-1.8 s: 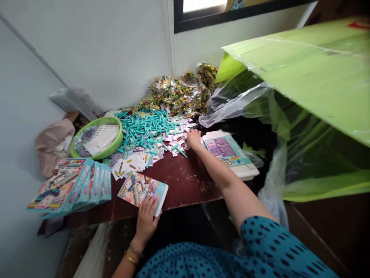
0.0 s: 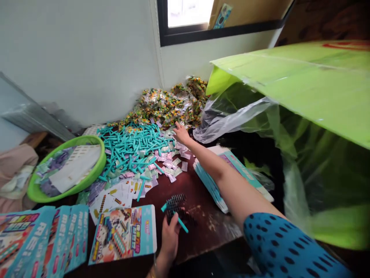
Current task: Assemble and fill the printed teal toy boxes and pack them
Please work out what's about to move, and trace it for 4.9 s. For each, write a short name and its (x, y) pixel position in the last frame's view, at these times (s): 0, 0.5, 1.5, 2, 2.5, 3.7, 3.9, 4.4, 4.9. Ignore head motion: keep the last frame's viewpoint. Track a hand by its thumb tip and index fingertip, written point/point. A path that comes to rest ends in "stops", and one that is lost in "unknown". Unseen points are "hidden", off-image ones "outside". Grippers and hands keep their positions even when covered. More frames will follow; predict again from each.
printed teal toy box: (123, 234) (123, 234) (123, 234) (123, 234) (123, 234) (114, 256) (115, 256) (117, 254) (118, 250)
small teal toy hammer: (175, 216) (176, 211) (176, 243) (178, 240) (184, 251) (198, 255) (192, 263) (185, 210) (190, 229)
black plastic pegboard: (175, 205) (178, 202) (181, 253) hidden hidden hidden hidden (196, 204) (196, 197)
clear bag of colorful beads: (175, 124) (181, 153) (185, 237) (198, 272) outside outside outside (194, 231) (194, 251)
left hand: (177, 212)/(176, 208) (175, 210)/(174, 207) (181, 240)/(179, 236) (183, 240)/(184, 234) (192, 252)/(191, 240) outside/(105, 269) outside/(104, 270) outside/(109, 265) outside/(105, 265)
right hand: (175, 135)/(172, 133) (194, 145)/(187, 141) (190, 235)/(180, 217) (205, 268)/(201, 243) (200, 273)/(194, 236) outside outside (189, 220)/(190, 211) (201, 207)/(195, 195)

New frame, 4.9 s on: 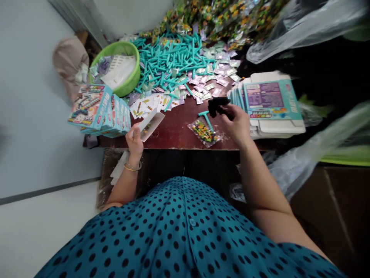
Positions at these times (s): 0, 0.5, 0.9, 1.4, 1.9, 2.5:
printed teal toy box: (150, 125) (157, 126) (169, 131) (165, 132) (158, 136) (164, 129)
small teal toy hammer: (206, 118) (206, 118) (202, 112) (238, 84) (159, 132) hidden
black plastic pegboard: (218, 106) (194, 120) (170, 134) (167, 134) hidden hidden
left hand: (136, 126)/(143, 124) (140, 128)/(146, 127) (150, 128)/(155, 130) (151, 130)/(159, 132) (149, 132)/(159, 131) (158, 131)/(150, 118)
right hand: (219, 114)/(217, 106) (155, 141)/(148, 140) (203, 113)/(202, 108) (235, 84)/(242, 74) (175, 138)/(165, 129) (176, 127)/(172, 124)

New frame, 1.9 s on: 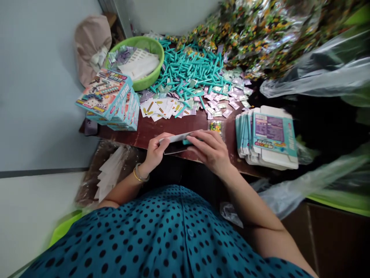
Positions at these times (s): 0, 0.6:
left hand: (169, 137)/(177, 138) (174, 137)/(169, 121)
right hand: (196, 150)/(192, 140) (192, 137)/(188, 133)

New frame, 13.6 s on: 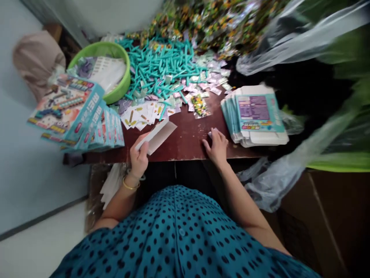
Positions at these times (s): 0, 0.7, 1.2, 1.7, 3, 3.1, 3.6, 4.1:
printed teal toy box: (157, 136) (143, 147) (149, 148) (156, 144) (159, 144) (159, 144) (158, 144) (152, 144)
clear bag of colorful beads: (199, 105) (199, 105) (199, 105) (199, 105) (146, 156) (144, 156) (195, 134) (205, 135)
small teal toy hammer: hidden hidden (195, 89) (159, 149) hidden hidden hidden (151, 153)
left hand: (146, 143)/(150, 136) (136, 151)/(142, 148) (135, 150)/(141, 150) (149, 143)/(155, 144) (142, 143)/(150, 149) (139, 141)/(147, 146) (179, 168)/(174, 148) (141, 156)/(145, 144)
right hand: (203, 141)/(209, 129) (170, 137)/(161, 133) (190, 92)/(189, 94) (161, 148)/(156, 144) (168, 94)/(165, 92) (170, 94)/(168, 90) (192, 143)/(192, 134) (205, 139)/(208, 131)

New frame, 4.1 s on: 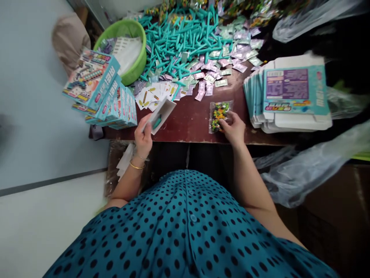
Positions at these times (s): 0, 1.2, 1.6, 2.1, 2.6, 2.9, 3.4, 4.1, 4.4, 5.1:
printed teal toy box: (160, 117) hidden (141, 136) (138, 135) (142, 133) (145, 132) (154, 134) (158, 121) (155, 117) (155, 117)
clear bag of colorful beads: (220, 117) (219, 111) (219, 111) (219, 111) (219, 111) (219, 111) (219, 111) (227, 111) (185, 125) (181, 127)
small teal toy hammer: (157, 123) hidden hidden hidden hidden (135, 140) hidden hidden hidden hidden
white pickaxe picture card: hidden hidden (165, 91) (165, 90) (173, 88) (172, 91) (181, 144) hidden hidden hidden
right hand: (218, 120)/(224, 111) (167, 98)/(163, 94) (153, 103)/(154, 105) (163, 95)/(163, 97) (170, 89)/(168, 90) (172, 87)/(173, 91) (176, 140)/(169, 133) (230, 120)/(228, 109) (205, 124)/(202, 112) outside

